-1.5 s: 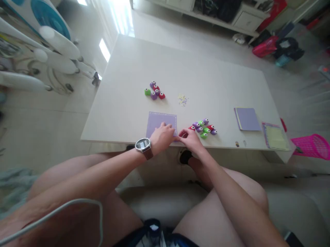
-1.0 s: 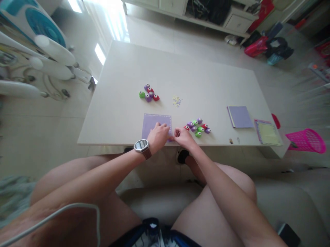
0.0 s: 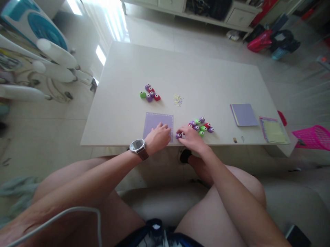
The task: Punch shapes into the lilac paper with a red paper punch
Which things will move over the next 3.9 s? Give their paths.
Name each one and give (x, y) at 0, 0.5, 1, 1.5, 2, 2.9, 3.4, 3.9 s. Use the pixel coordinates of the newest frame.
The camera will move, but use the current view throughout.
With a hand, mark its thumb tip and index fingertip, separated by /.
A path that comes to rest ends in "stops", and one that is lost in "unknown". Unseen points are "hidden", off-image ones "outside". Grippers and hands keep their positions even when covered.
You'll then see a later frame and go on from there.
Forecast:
purple paper punch: (179, 136) (184, 134) (184, 131) (185, 128) (184, 130) (138, 107) (141, 102) (141, 101)
left hand: (170, 136)/(169, 138) (168, 137)/(169, 136) (168, 136)/(168, 136) (168, 137)/(167, 135) (167, 134)/(172, 130) (138, 110)/(141, 106) (140, 110)/(142, 102) (162, 119)/(165, 115)
right hand: (180, 137)/(177, 136) (185, 134)/(182, 133) (182, 139)/(178, 141) (183, 129)/(181, 122) (185, 130)/(182, 127) (165, 141)/(164, 140) (152, 152)/(150, 151) (162, 139)/(161, 138)

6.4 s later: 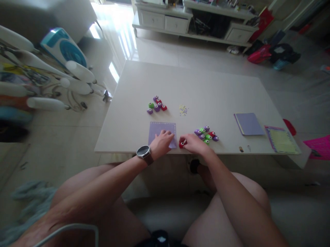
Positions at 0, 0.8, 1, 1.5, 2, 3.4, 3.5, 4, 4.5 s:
red paper punch: (183, 144) (180, 145) (180, 145) (180, 145) (180, 145) (179, 146) (179, 147) (177, 145) (175, 147)
right hand: (185, 146)/(180, 145) (182, 147)/(178, 147) (182, 148)/(179, 147) (181, 148)/(178, 147) (181, 147)/(178, 147) (183, 147)/(177, 148) (183, 147)/(177, 148) (181, 147)/(176, 147) (176, 146)/(177, 145)

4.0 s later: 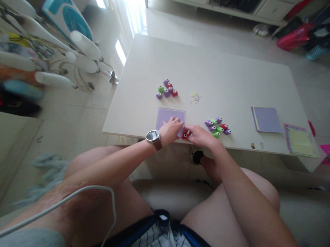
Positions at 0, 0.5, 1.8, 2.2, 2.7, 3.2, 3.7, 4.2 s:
red paper punch: (186, 134) (184, 136) (185, 136) (184, 136) (184, 136) (189, 135) (198, 131) (196, 135)
left hand: (178, 138)/(182, 129) (179, 137)/(182, 129) (187, 136)/(183, 128) (187, 137)/(183, 126) (187, 137)/(183, 123) (184, 126)/(182, 123) (180, 126)/(180, 124) (180, 128)/(180, 126)
right hand: (189, 136)/(183, 136) (184, 135)/(185, 135) (182, 137)/(187, 134) (185, 137)/(187, 133) (183, 137)/(186, 134) (188, 140)/(189, 133) (200, 133)/(196, 132) (200, 138)/(188, 139)

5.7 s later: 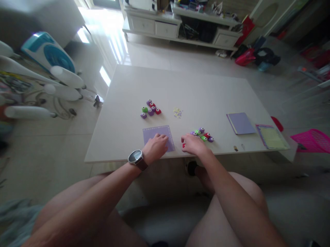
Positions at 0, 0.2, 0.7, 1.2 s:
lilac paper with punched border: (158, 139) (161, 142) (165, 143) (165, 144)
red paper punch: (184, 144) (184, 145) (184, 142) (171, 141)
left hand: (166, 147)/(167, 144) (167, 146)/(168, 144) (166, 146)/(168, 142) (172, 145)/(176, 142)
right hand: (185, 147)/(182, 144) (186, 145)/(184, 145) (186, 144)/(183, 142) (171, 144)/(175, 140)

